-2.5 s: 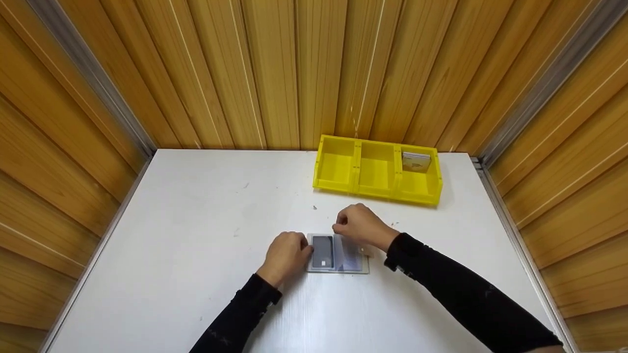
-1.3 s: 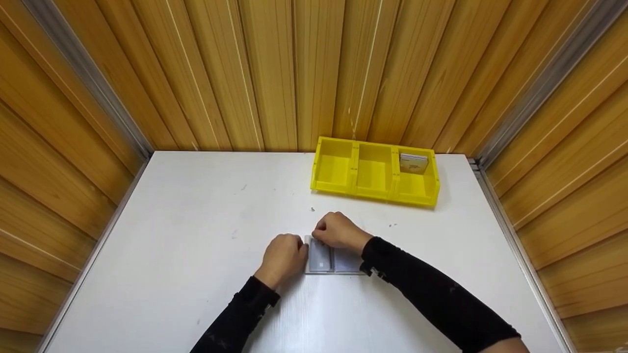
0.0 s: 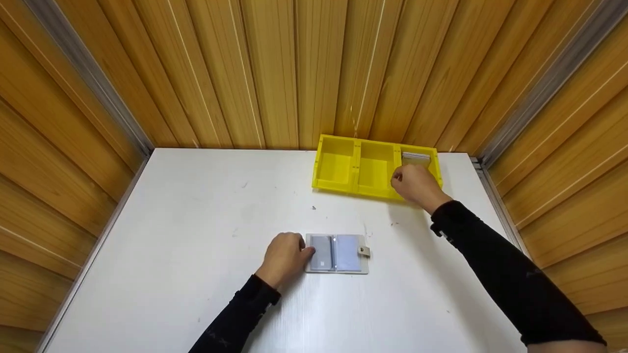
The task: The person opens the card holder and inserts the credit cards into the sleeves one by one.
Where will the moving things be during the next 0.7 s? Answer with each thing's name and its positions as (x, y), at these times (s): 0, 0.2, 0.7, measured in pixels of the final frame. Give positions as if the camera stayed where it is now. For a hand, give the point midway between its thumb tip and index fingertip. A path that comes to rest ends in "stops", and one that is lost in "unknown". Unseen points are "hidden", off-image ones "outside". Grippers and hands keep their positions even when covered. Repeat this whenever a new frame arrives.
right hand: (398, 184) (405, 176) (425, 170)

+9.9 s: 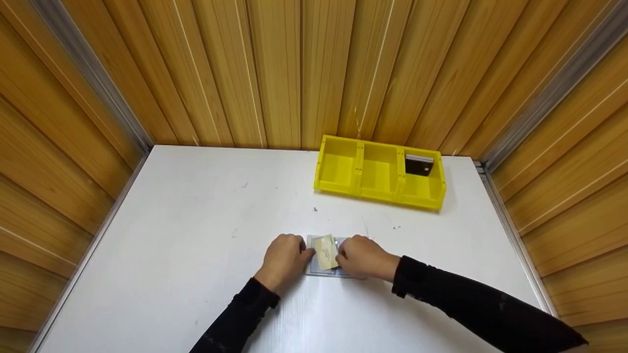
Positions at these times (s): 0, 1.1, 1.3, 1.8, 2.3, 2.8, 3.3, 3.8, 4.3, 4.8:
right hand: (347, 267) (339, 268) (341, 265) (357, 251) (362, 247) (364, 248) (363, 246) (360, 246) (359, 247) (353, 246)

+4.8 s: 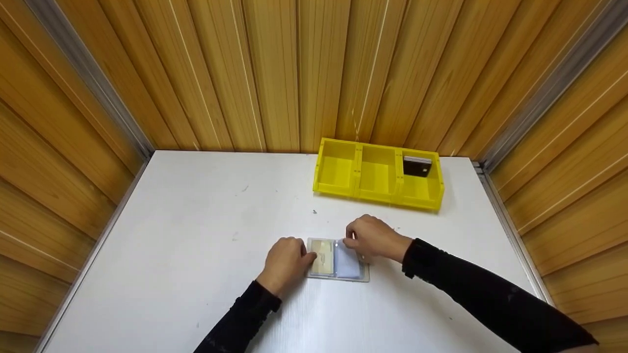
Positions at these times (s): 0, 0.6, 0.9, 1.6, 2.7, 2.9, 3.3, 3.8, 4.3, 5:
right hand: (352, 247) (336, 238) (331, 239) (331, 245) (368, 213) (384, 200) (414, 181) (432, 176) (434, 176) (435, 171)

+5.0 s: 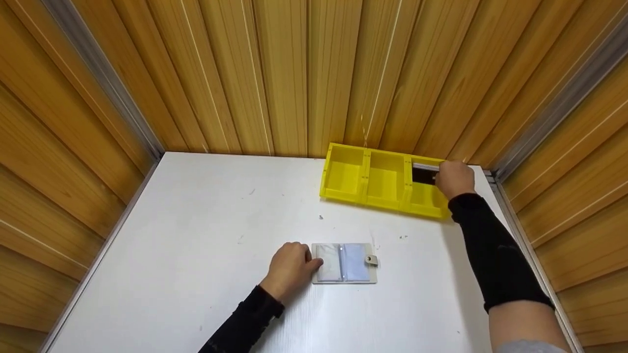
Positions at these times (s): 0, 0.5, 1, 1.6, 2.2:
black credit card: (425, 176) (425, 175) (425, 175) (428, 166) (425, 160)

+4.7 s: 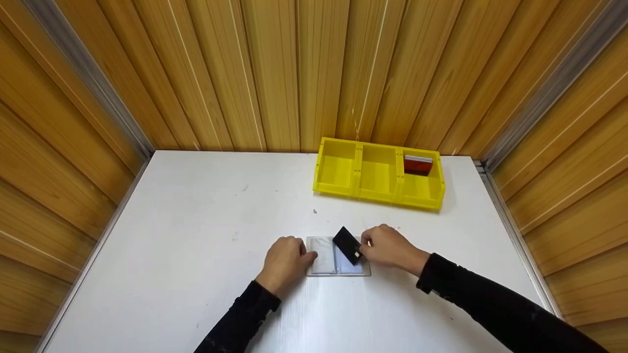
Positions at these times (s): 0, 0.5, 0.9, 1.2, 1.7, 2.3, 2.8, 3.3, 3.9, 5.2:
black credit card: (347, 245) (347, 245) (347, 246) (345, 247) (340, 251) (336, 251) (332, 252) (327, 252) stops
right hand: (370, 254) (368, 252) (368, 255) (366, 258) (361, 265) (356, 266) (353, 267) (351, 266) (347, 264) (358, 245)

